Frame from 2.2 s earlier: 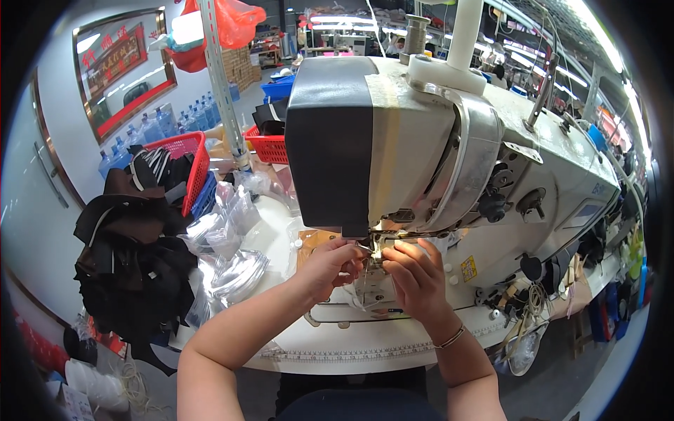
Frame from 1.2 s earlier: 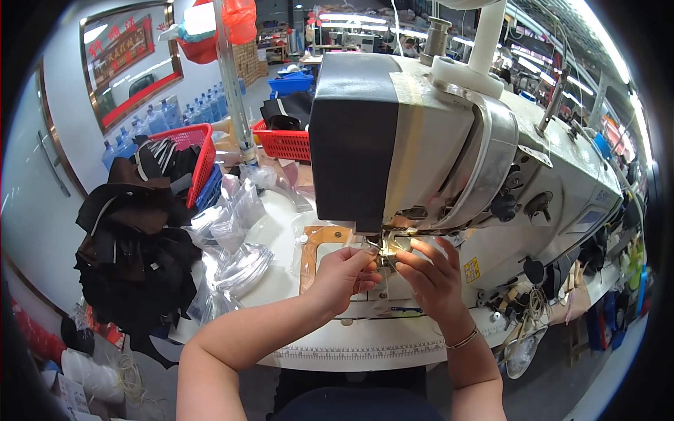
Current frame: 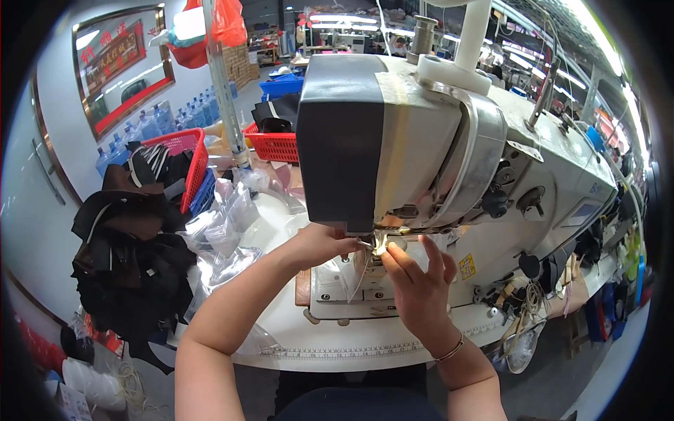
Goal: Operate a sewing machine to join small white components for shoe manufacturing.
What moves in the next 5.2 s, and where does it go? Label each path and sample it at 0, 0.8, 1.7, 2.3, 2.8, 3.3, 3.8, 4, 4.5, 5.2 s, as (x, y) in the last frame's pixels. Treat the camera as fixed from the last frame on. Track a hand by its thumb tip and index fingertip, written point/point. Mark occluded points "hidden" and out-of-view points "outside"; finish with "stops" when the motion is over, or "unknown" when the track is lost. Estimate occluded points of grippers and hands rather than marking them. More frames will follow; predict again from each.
thread snips with green and blue handle: (398, 307) (398, 307) (389, 313) (378, 310) (322, 325) (379, 366) (339, 341) (338, 339) (340, 342) (383, 327)
clear plastic piece with white disc: (366, 255) (371, 254) (370, 254) (304, 309) (317, 323) (325, 336) (326, 339) (325, 340) (325, 342) (320, 329)
left hand: (364, 244)/(365, 240) (357, 244)/(362, 245) (362, 245)/(365, 240) (293, 313)/(300, 300) (307, 324)/(314, 310) (312, 343)/(323, 342) (317, 346)/(326, 345) (317, 344)/(326, 345) (320, 343)/(326, 350) (314, 332)/(316, 325)
right hand: (398, 274)/(391, 259) (406, 257)/(401, 242) (405, 314)/(399, 310) (391, 307)/(388, 292) (335, 326)/(340, 312) (373, 369)/(384, 348) (345, 346)/(346, 329) (348, 345)/(350, 328) (342, 347)/(347, 331) (376, 327)/(387, 309)

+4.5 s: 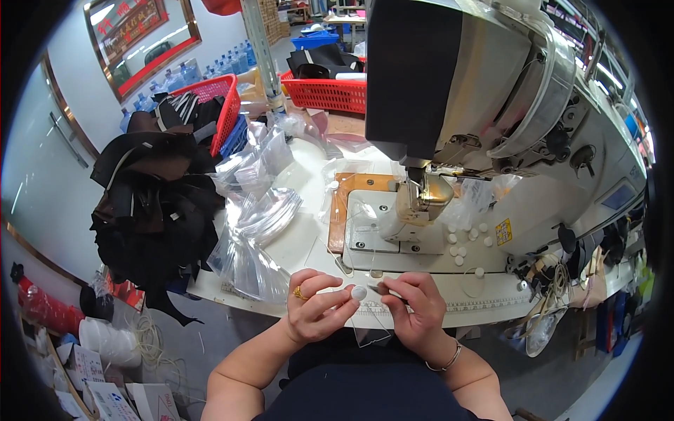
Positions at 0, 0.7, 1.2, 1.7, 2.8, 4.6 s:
thread snips with green and blue handle: (381, 289) (430, 274) (568, 209) (560, 210) (467, 289) (426, 285)
clear plastic piece with white disc: (358, 293) (353, 279) (356, 304) (358, 289) (341, 129) (303, 187)
black thread tension knob: (556, 144) (556, 144) (538, 145) (546, 141) (553, 151) (553, 151)
left hand: (352, 294)/(359, 301) (347, 282)/(349, 274) (355, 307)/(359, 299) (359, 293)/(363, 283) (340, 125)/(338, 119) (296, 190)/(305, 174)
right hand: (376, 299)/(384, 281) (413, 280)/(426, 263) (529, 156)/(566, 139) (543, 142)/(561, 134) (458, 270)/(463, 266) (423, 291)/(430, 280)

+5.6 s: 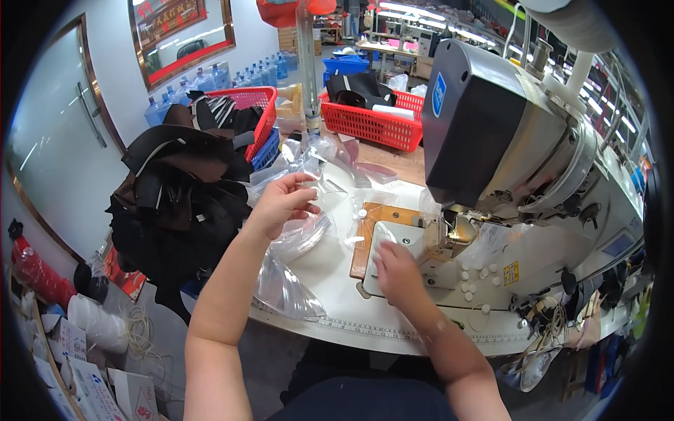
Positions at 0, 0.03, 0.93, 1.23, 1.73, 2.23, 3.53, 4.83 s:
clear plastic piece with white disc: (316, 196) (314, 197) (285, 226) (289, 233) (298, 231) (316, 232) (360, 153) hidden
clear plastic piece with white disc: (361, 214) (361, 214) (355, 165) (351, 162) (316, 220) (331, 241) (362, 164) hidden
left hand: (314, 195)/(316, 182) (313, 194)/(314, 181) (280, 227)/(286, 208) (280, 240)/(286, 243) (300, 240)/(300, 243) (317, 239)/(328, 237) (366, 165)/(362, 169) (274, 228)/(261, 218)
right hand: (381, 263)/(385, 254) (368, 246)/(373, 237) (362, 180)/(361, 173) (365, 172)/(360, 167) (331, 238)/(323, 229) (343, 247)/(332, 244) (388, 280)/(375, 284) (443, 327)/(446, 316)

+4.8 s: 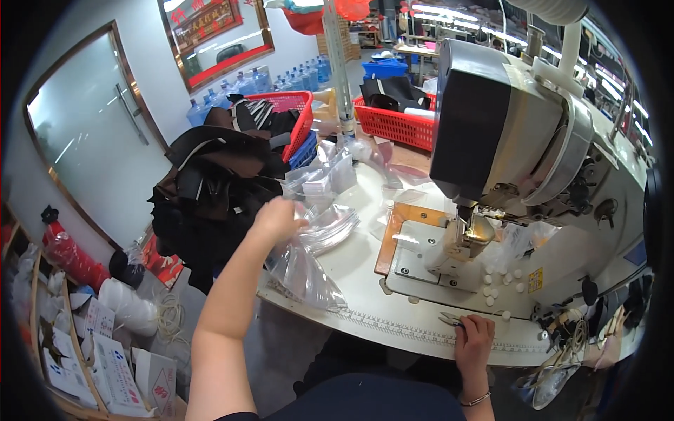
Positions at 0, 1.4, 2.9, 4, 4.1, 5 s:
clear plastic piece: hidden (323, 216) (397, 278) (397, 298) (397, 305) (402, 308)
left hand: (303, 223)/(291, 214) (316, 272)/(319, 260) (392, 301)/(399, 289) (381, 304)/(388, 290) (378, 304)/(385, 290) (384, 304)/(392, 292)
right hand: (460, 331)/(464, 320) (338, 185)/(330, 192) (504, 321)/(505, 322) (512, 309)/(511, 307) (519, 303)/(519, 299) (530, 295)/(529, 293)

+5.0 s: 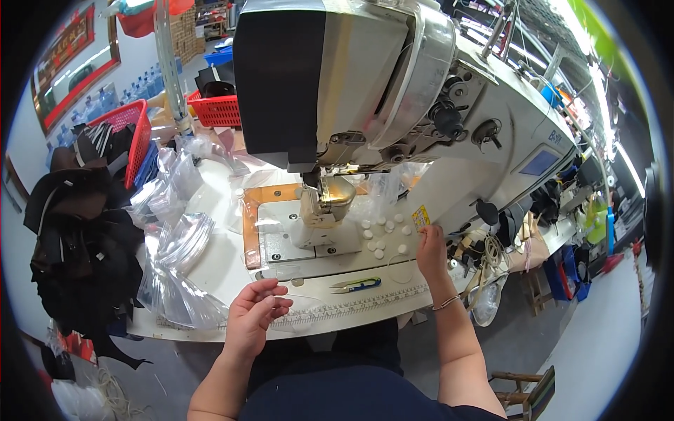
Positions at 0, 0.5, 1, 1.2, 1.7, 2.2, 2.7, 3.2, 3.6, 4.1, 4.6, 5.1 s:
clear plastic piece: (292, 295) (306, 302) (294, 301) (293, 303) (291, 303) (295, 306) (296, 303) stops
small white disc: hidden (306, 310) (290, 302) (290, 304) (289, 302) (295, 307) (295, 304) stops
left hand: (272, 298)/(275, 282) (292, 312)/(296, 290) (286, 308)/(284, 289) (285, 307)/(284, 290) (283, 306)/(282, 290) (291, 310)/(289, 296) (290, 307)/(288, 292) stops
right hand: (425, 233)/(423, 232) (299, 295)/(294, 292) (298, 301)/(292, 298) (298, 303)/(291, 300) (304, 302)/(291, 296) (304, 307)/(300, 300) (304, 301)/(309, 293) (304, 301)/(310, 294) (305, 302)/(310, 294) (311, 304)/(307, 291) stops

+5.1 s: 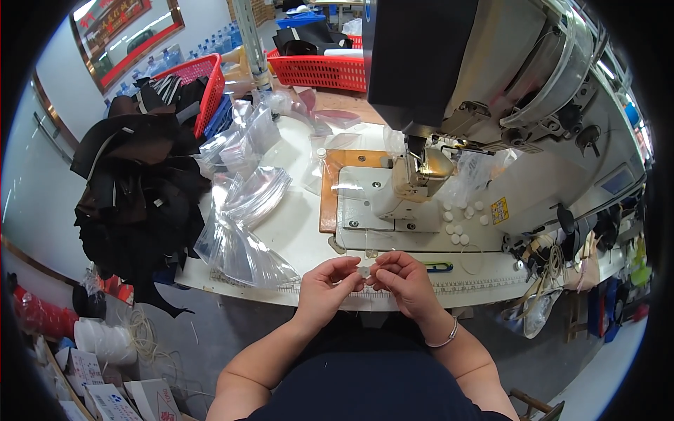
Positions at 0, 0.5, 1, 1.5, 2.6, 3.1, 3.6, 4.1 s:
clear plastic piece: (364, 273) (364, 272) (361, 272) (366, 272) (378, 252) (406, 178) (406, 182) (407, 184)
small white disc: (364, 272) (364, 271) (360, 270) (366, 271) (379, 250) (404, 172) (407, 174) (408, 176)
left hand: (357, 276)/(357, 260) (358, 276)/(359, 258) (353, 275)/(354, 257) (361, 276)/(363, 260) (390, 227)/(388, 227) (401, 167)/(400, 170) (404, 168)/(404, 162) (402, 169)/(405, 162)
right hand: (379, 274)/(378, 261) (377, 273)/(378, 258) (379, 271)/(375, 261) (374, 275)/(379, 260) (441, 205)/(440, 191) (460, 173)/(450, 159) (463, 179)/(451, 164) (462, 182)/(452, 165)

